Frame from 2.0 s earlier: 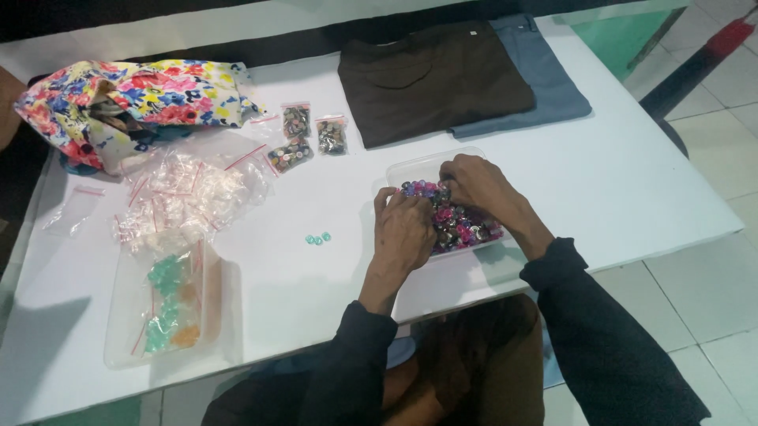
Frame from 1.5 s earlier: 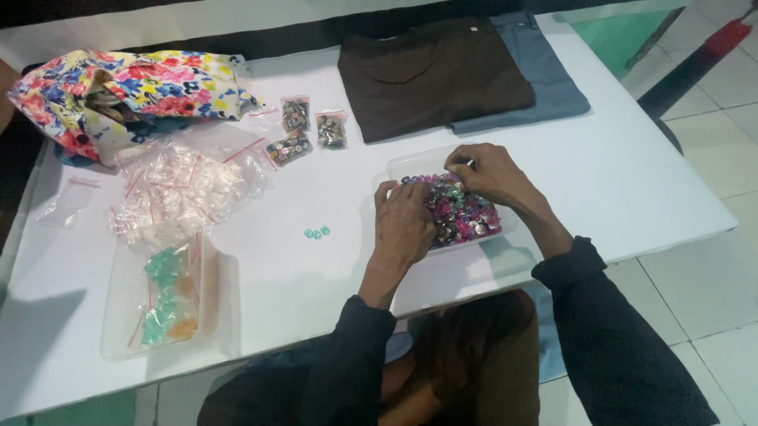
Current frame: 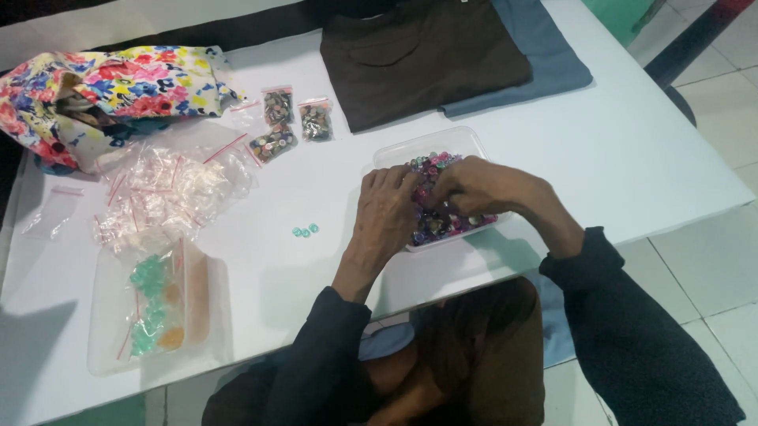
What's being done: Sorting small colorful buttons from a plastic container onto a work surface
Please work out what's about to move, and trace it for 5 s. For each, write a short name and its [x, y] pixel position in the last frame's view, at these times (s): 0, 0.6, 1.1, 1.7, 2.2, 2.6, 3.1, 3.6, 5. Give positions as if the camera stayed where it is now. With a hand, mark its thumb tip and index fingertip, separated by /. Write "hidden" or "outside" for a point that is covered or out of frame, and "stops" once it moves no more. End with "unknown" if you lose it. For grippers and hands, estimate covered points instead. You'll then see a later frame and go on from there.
left hand: [406, 198]/[422, 184] [402, 193]/[420, 192] [404, 199]/[420, 194] [423, 197]/[420, 180] [424, 194]/[421, 182] [427, 193]/[417, 170] [418, 189]/[415, 174] [404, 182]/[407, 173] [406, 185]/[407, 175]
right hand: [448, 197]/[432, 206] [462, 165]/[441, 167] [446, 197]/[444, 191] [432, 183]/[423, 183] [433, 183]/[420, 174] [425, 173]/[423, 171] [434, 174]/[428, 173] [460, 200]/[454, 199] [425, 193]/[415, 187]

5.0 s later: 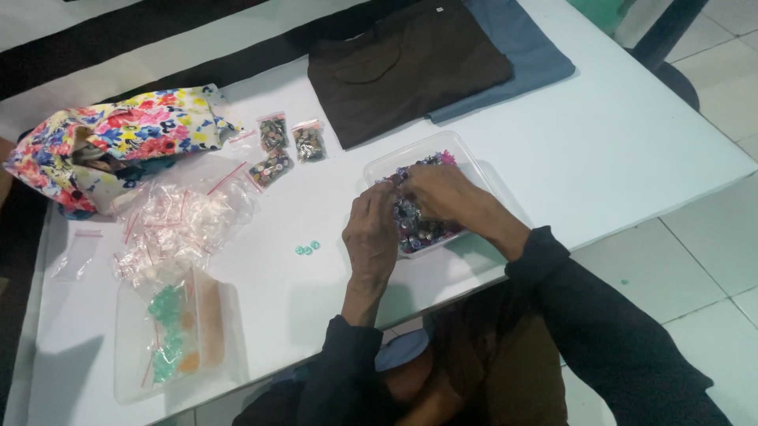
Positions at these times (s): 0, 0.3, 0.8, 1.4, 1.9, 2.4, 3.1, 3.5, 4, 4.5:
left hand: [392, 198]/[392, 188] [391, 197]/[391, 187] [397, 199]/[392, 189] [392, 197]/[391, 188] [397, 193]/[390, 193] [309, 277]/[302, 272] [293, 277]/[287, 260] [292, 275]/[279, 258] [300, 289]/[284, 269] [378, 237]/[382, 228]
right hand: [417, 202]/[406, 197] [435, 183]/[426, 179] [417, 198]/[413, 196] [414, 206]/[409, 201] [399, 189]/[394, 181] [314, 273]/[311, 268] [308, 275]/[307, 253] [309, 270]/[311, 246] [318, 283]/[324, 254] [410, 229]/[402, 222]

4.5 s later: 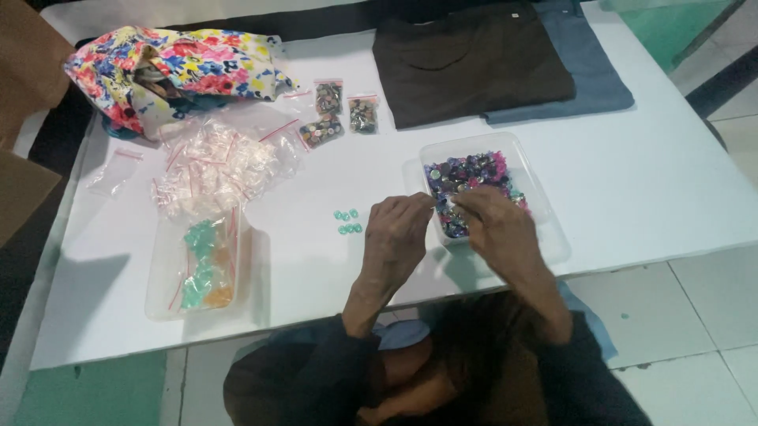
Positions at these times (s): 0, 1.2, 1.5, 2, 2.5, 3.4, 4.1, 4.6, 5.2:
left hand: [429, 211]/[436, 203] [443, 196]/[455, 184] [449, 195]/[456, 185] [454, 184]/[458, 181] [385, 233]/[380, 225] [343, 233]/[332, 219] [277, 239]/[275, 216] [288, 230]/[270, 224] [299, 238]/[282, 216]
right hand: [460, 211]/[454, 202] [471, 192]/[458, 189] [471, 191]/[464, 183] [468, 178]/[458, 172] [395, 228]/[395, 213] [345, 229]/[346, 205] [305, 217]/[297, 210] [245, 198]/[246, 191] [273, 184]/[278, 165]

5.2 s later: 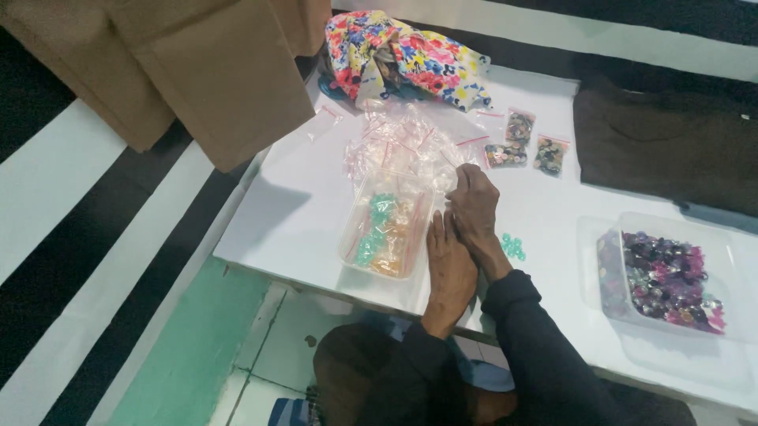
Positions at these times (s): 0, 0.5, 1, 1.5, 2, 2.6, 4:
small clear zip bag with red seal: [455, 175] [485, 168] [533, 264] [552, 271] [559, 278] [559, 283] [494, 265]
left hand: [469, 246]/[461, 219] [474, 243]/[465, 218] [524, 275]/[517, 269] [565, 306]/[548, 286] [557, 293]/[561, 293] [558, 295]/[563, 279] [485, 272]/[486, 272]
right hand: [450, 188]/[458, 173] [496, 181]/[499, 176] [550, 277]/[542, 271] [563, 295]/[559, 290] [583, 295]/[568, 288] [580, 306]/[570, 301] [533, 277]/[529, 247]

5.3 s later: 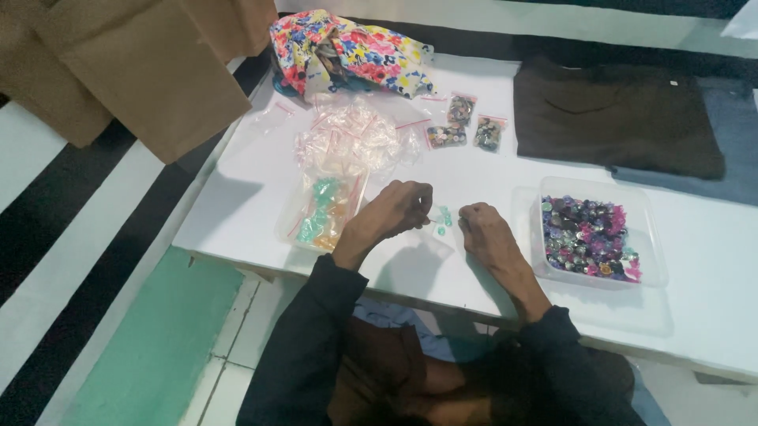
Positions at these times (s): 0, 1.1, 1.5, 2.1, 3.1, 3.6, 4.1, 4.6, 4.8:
small clear zip bag with red seal: [436, 218] [439, 216] [421, 211] [426, 212] [431, 218] [416, 210] [425, 211] stops
left hand: [424, 222]/[425, 216] [431, 215]/[433, 210] [415, 205]/[418, 201] [420, 208]/[424, 204] [429, 213]/[431, 208] [410, 208]/[413, 204] [418, 210]/[422, 206] stops
right hand: [463, 222]/[460, 216] [443, 198]/[446, 187] [458, 207]/[456, 195] [468, 219]/[456, 208] [434, 202]/[429, 190] [432, 233]/[436, 218] [461, 216]/[456, 206] [433, 194]/[427, 187] [450, 189]/[444, 183]

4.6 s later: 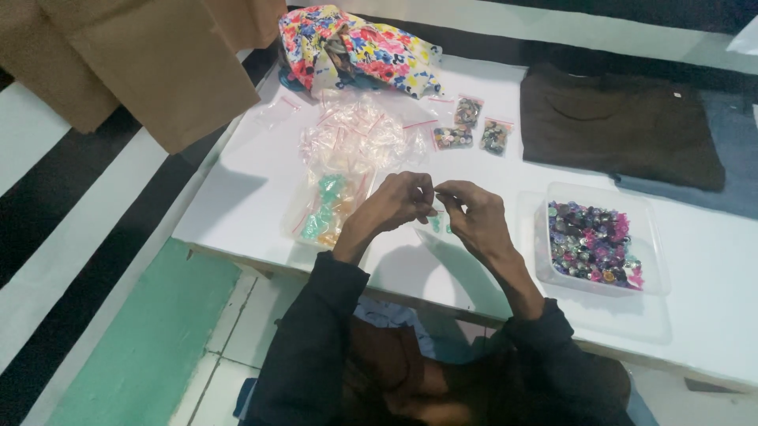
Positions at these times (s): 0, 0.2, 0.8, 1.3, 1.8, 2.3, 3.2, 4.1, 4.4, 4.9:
small clear zip bag with red seal: [435, 217] [432, 216] [430, 217] [438, 221] [445, 236] [433, 243] [334, 201] [327, 202] [332, 201] [363, 199]
left hand: [430, 213]/[433, 208] [426, 211]/[429, 207] [425, 211]/[430, 207] [450, 215]/[438, 188] [445, 217]/[441, 212] [438, 221]/[437, 220] [335, 191]/[341, 185] [317, 199]/[323, 201] [318, 212]/[326, 198] [373, 197]/[379, 191]
right hand: [444, 196]/[438, 189] [461, 192]/[455, 185] [443, 192]/[441, 184] [445, 217]/[444, 205] [454, 216]/[446, 218] [448, 219]/[442, 220] [331, 222]/[344, 217] [330, 221]/[337, 214] [333, 223]/[339, 214] [422, 228]/[425, 209]

